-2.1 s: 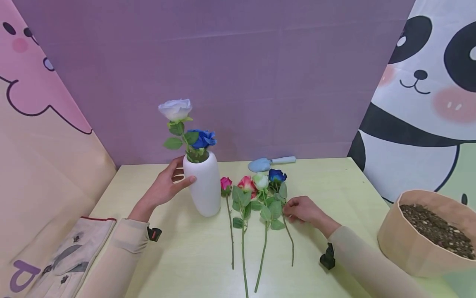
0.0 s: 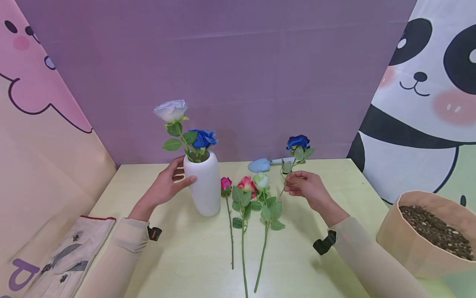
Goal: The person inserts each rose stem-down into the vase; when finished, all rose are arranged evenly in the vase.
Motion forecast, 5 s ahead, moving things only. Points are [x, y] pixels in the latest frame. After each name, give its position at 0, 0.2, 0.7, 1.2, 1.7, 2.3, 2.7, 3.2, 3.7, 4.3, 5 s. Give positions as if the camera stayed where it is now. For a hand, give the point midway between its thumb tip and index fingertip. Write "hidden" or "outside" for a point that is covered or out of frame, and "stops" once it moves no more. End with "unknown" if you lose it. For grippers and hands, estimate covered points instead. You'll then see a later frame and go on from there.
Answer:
dark blue rose: [296, 154] [300, 150] [306, 141] [306, 130] [305, 119] [303, 113] [280, 110] [260, 116] [242, 115] [232, 115] [230, 116]
right hand: [294, 177] [292, 171] [290, 162] [285, 149] [279, 138] [273, 131] [257, 133] [240, 139] [229, 143] [224, 144] [224, 142]

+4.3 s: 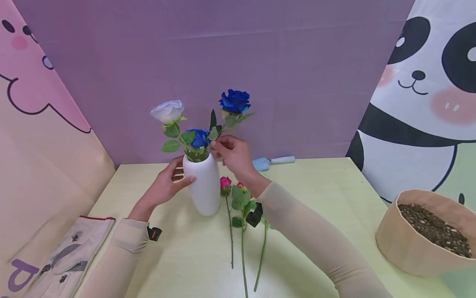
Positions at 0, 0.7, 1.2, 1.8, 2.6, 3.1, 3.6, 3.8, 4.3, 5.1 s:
pale green rose: [266, 225] [266, 225] [266, 225] [266, 225] [266, 225] [266, 225] [266, 225] [266, 225] [265, 200] [269, 199]
right hand: [222, 144] [222, 142] [218, 146] [222, 147] [257, 160] [270, 187] [269, 209] [268, 213] [272, 215] [286, 210]

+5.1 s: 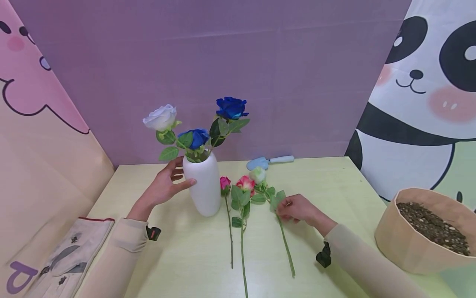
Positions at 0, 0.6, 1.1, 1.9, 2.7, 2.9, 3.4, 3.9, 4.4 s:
pale green rose: [269, 199] [269, 198] [268, 196] [270, 195] [277, 182] [279, 176] [288, 159] [289, 157] [296, 154]
right hand: [286, 210] [288, 214] [289, 210] [285, 205] [285, 195] [286, 191] [288, 179] [288, 175] [290, 166]

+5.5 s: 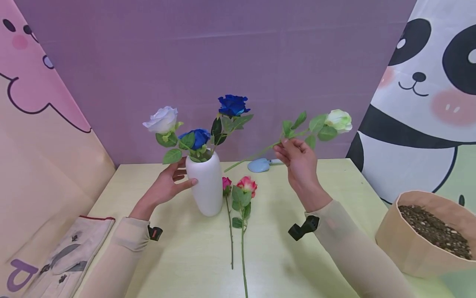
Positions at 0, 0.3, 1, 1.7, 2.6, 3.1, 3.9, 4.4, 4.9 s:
pale green rose: [310, 132] [309, 124] [304, 118] [279, 116] [248, 113] [248, 120] [230, 118] [223, 119] [220, 122]
right hand: [292, 142] [290, 134] [282, 128] [257, 131] [233, 138] [234, 137] [225, 142] [223, 145] [221, 148]

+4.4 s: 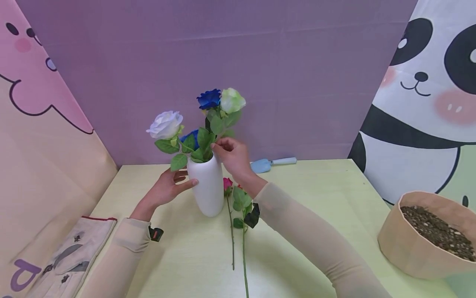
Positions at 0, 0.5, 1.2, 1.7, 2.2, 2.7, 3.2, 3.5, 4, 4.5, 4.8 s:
coral pink rose with leaves: [245, 212] [245, 212] [245, 212] [245, 212] [245, 212] [245, 212] [243, 213] [243, 212] [247, 211] [253, 199] [257, 185]
right hand: [223, 146] [222, 149] [242, 165] [253, 191] [256, 213] [254, 224] [251, 227] [251, 226] [256, 221] [263, 207] [266, 196]

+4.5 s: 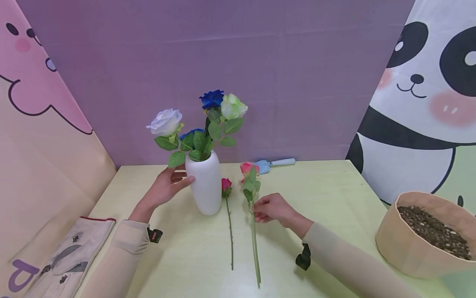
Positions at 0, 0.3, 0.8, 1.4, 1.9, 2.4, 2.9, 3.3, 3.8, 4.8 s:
coral pink rose with leaves: [252, 199] [256, 186] [264, 168] [279, 149] [290, 134] [290, 123] [284, 119] [264, 120] [251, 120] [230, 119]
right hand: [261, 207] [265, 196] [270, 179] [278, 160] [282, 144] [279, 134] [268, 132] [253, 137] [240, 138] [228, 140]

